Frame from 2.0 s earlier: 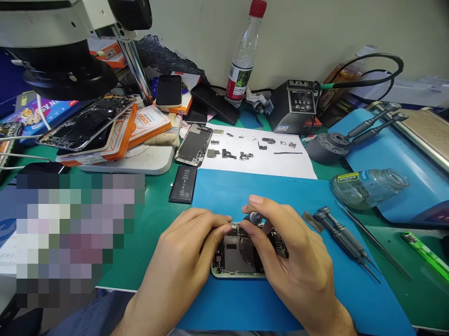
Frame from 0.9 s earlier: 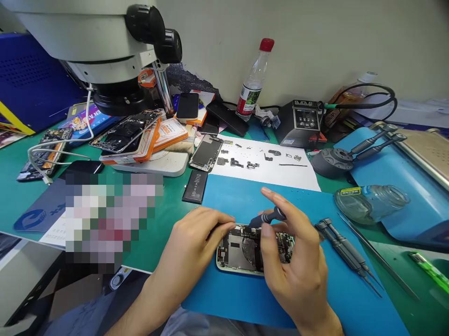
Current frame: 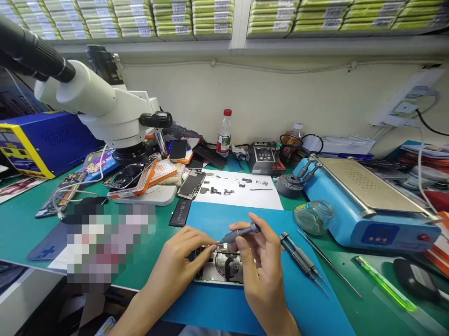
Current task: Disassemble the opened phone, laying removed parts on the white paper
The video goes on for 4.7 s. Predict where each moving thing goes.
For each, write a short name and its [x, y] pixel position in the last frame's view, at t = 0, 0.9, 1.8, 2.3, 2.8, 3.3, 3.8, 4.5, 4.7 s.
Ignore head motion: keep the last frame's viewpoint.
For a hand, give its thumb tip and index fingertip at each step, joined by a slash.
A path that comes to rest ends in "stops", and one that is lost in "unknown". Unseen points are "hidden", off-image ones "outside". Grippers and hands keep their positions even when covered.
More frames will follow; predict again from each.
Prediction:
gray precision screwdriver: [239, 233] [352, 254] [343, 253] [340, 253] [339, 252] [336, 251] [333, 251] [337, 253] [336, 253]
left hand: [213, 244]/[218, 251] [214, 209]/[204, 215] [182, 204]/[177, 209] [203, 205]/[202, 209] [206, 204]/[202, 205] [237, 212]/[234, 207] [221, 210]/[222, 213] [250, 214]/[247, 209] [248, 212]/[246, 210]
right hand: [241, 240]/[246, 215] [353, 247]/[357, 230] [340, 245]/[346, 229] [338, 245]/[344, 229] [337, 245]/[342, 229] stops

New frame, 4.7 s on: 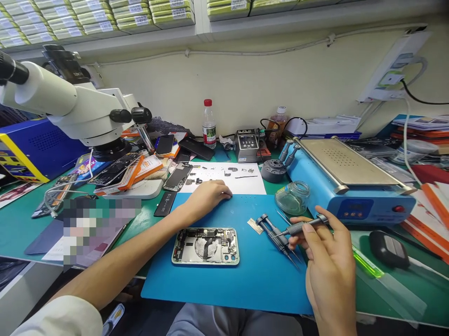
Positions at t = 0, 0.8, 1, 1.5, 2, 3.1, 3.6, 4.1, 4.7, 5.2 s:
opened phone chassis: [206, 246] [206, 246] [206, 246] [206, 246] [206, 246] [205, 247] [205, 256] stops
gray precision screwdriver: [303, 226] [305, 226] [309, 226] [299, 227] [303, 231] [296, 220] [297, 228] stops
gray precision screwdriver: [274, 239] [274, 239] [274, 239] [274, 239] [293, 237] [279, 235] [258, 244] stops
gray precision screwdriver: [280, 236] [280, 236] [280, 236] [280, 236] [302, 237] hidden [305, 241] stops
left hand: [231, 198]/[230, 196] [223, 194]/[227, 195] [221, 184]/[222, 187] [180, 226]/[183, 225] [183, 258]/[187, 224] [207, 284]/[195, 232] [193, 258]/[199, 247] [185, 257]/[193, 254] [183, 248]/[188, 250] [184, 250]/[187, 251]
right hand: [302, 218]/[314, 206] [299, 218]/[314, 205] [305, 218]/[318, 205] [279, 224]/[285, 209] [292, 234]/[300, 232] [279, 231]/[277, 220] [259, 241]/[252, 228] [204, 254]/[195, 239] [197, 250]/[196, 239] [197, 257]/[196, 236]

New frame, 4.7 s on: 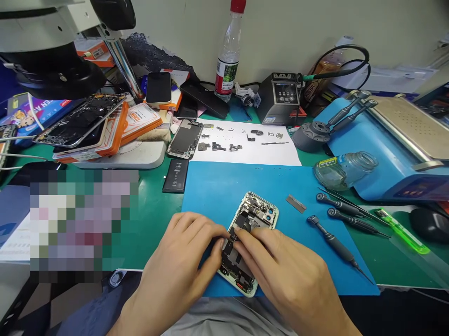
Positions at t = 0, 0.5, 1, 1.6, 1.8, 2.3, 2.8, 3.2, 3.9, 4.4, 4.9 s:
opened phone chassis: [247, 243] [247, 244] [248, 244] [253, 246] [254, 247] [250, 244] [249, 245] [251, 243] [251, 240] [236, 224] [234, 215]
gray precision screwdriver: [340, 205] [340, 205] [340, 205] [340, 205] [340, 205] [340, 205] [340, 205] [340, 205] [340, 205] [340, 205] [363, 184]
gray precision screwdriver: [337, 245] [337, 245] [337, 245] [337, 245] [337, 245] [337, 245] [337, 245] [339, 242] [343, 238] [344, 231] [352, 228]
left hand: [219, 239]/[227, 241] [221, 240]/[226, 243] [220, 239]/[229, 235] [242, 241]/[250, 227] [243, 244]/[251, 228] [239, 240]/[250, 228] [243, 239]/[251, 228] [243, 243]/[250, 230] [262, 264]/[251, 217] [223, 237]/[248, 212] [230, 234]/[246, 231]
right hand: [242, 243]/[237, 227] [241, 249]/[236, 224] [240, 248]/[237, 220] [253, 252]/[248, 230] [285, 231]/[274, 222] [261, 200]/[253, 198] [260, 199]/[255, 200] [294, 198]/[288, 192] [333, 237]/[325, 229] [357, 235]/[343, 224] [350, 189]/[354, 183]

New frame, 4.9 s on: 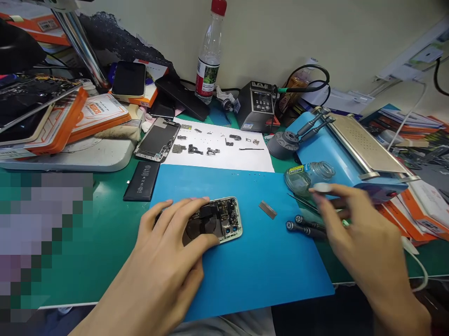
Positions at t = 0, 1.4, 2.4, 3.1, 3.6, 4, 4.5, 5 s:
opened phone chassis: [205, 223] [214, 226] stops
gray precision screwdriver: [323, 189] [246, 210] [250, 220] [253, 236] [262, 216] [260, 216] [255, 218] [267, 219]
left hand: [199, 245]/[217, 241] [194, 248]/[220, 245] [222, 249]/[220, 247] [220, 242]/[220, 242] stops
right hand: [312, 195]/[315, 189] [233, 219]/[245, 190] [239, 232]/[260, 204] [243, 241]/[261, 211] [249, 222]/[267, 192] [240, 224]/[263, 198] [257, 229]/[264, 194] [248, 224]/[272, 194]

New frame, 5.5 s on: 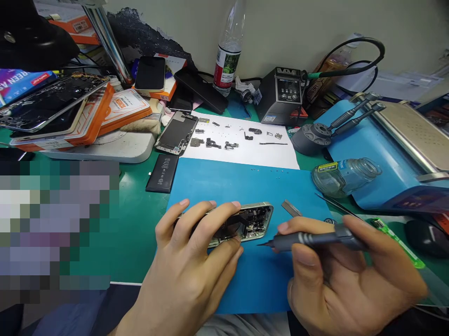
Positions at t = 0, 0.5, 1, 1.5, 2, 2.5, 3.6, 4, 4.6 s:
opened phone chassis: [235, 225] [235, 225] [234, 225] [230, 223] [226, 227] [228, 229] [216, 235] [220, 233] [216, 248]
gray precision screwdriver: [312, 240] [291, 217] [287, 216] [290, 215] [313, 222] [315, 237] [208, 233] [190, 280] [299, 301]
phone logic board: hidden hidden hidden hidden hidden hidden [224, 216] [222, 224] [267, 207]
left hand: [239, 243]/[241, 244] [239, 244]/[243, 243] [239, 244]/[242, 243] [239, 243]/[238, 251] [226, 237]/[233, 243] [244, 240]/[256, 247] [177, 230]/[183, 226] [177, 233]/[183, 227] [176, 230]/[182, 230]
right hand: [286, 232]/[325, 203] [275, 222]/[301, 190] [278, 228]/[304, 191] [285, 225]/[310, 189] [311, 224]/[334, 190] [301, 243]/[351, 212] [219, 226]/[208, 220] [194, 256]/[189, 238] [292, 259]/[266, 238]

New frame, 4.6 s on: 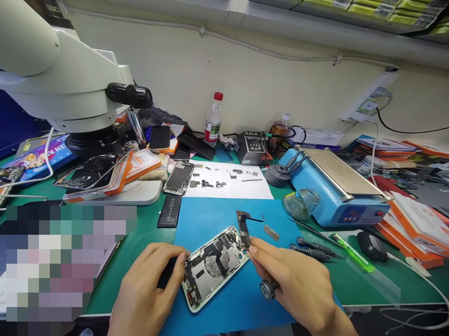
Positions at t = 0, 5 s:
phone logic board: [244, 228] [236, 185]
right hand: [264, 263]/[245, 248] [239, 184]/[241, 176]

